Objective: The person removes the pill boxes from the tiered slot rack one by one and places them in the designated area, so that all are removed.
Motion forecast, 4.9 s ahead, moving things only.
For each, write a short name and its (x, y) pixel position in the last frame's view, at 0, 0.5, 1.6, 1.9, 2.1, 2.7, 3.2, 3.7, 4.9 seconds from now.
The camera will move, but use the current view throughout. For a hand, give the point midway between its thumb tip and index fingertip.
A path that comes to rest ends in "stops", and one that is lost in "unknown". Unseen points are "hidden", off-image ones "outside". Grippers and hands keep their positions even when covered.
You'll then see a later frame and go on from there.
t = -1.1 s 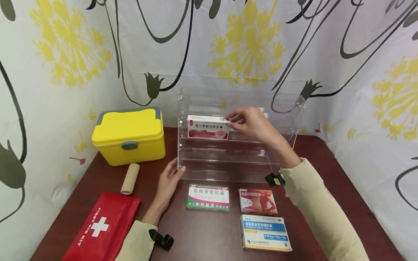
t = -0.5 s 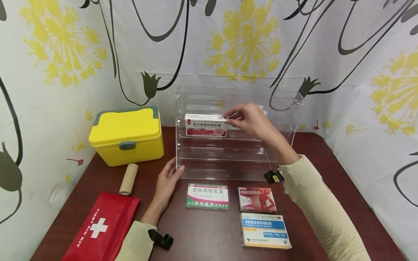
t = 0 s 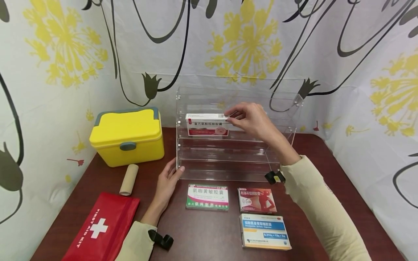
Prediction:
red and white pill box: (207, 125) (208, 120) (209, 111) (209, 111) (208, 113) (211, 129) (211, 149) (209, 168) (210, 210)
right hand: (230, 118) (233, 113) (235, 106) (236, 105) (236, 108) (241, 123) (239, 143) (236, 161) (234, 198)

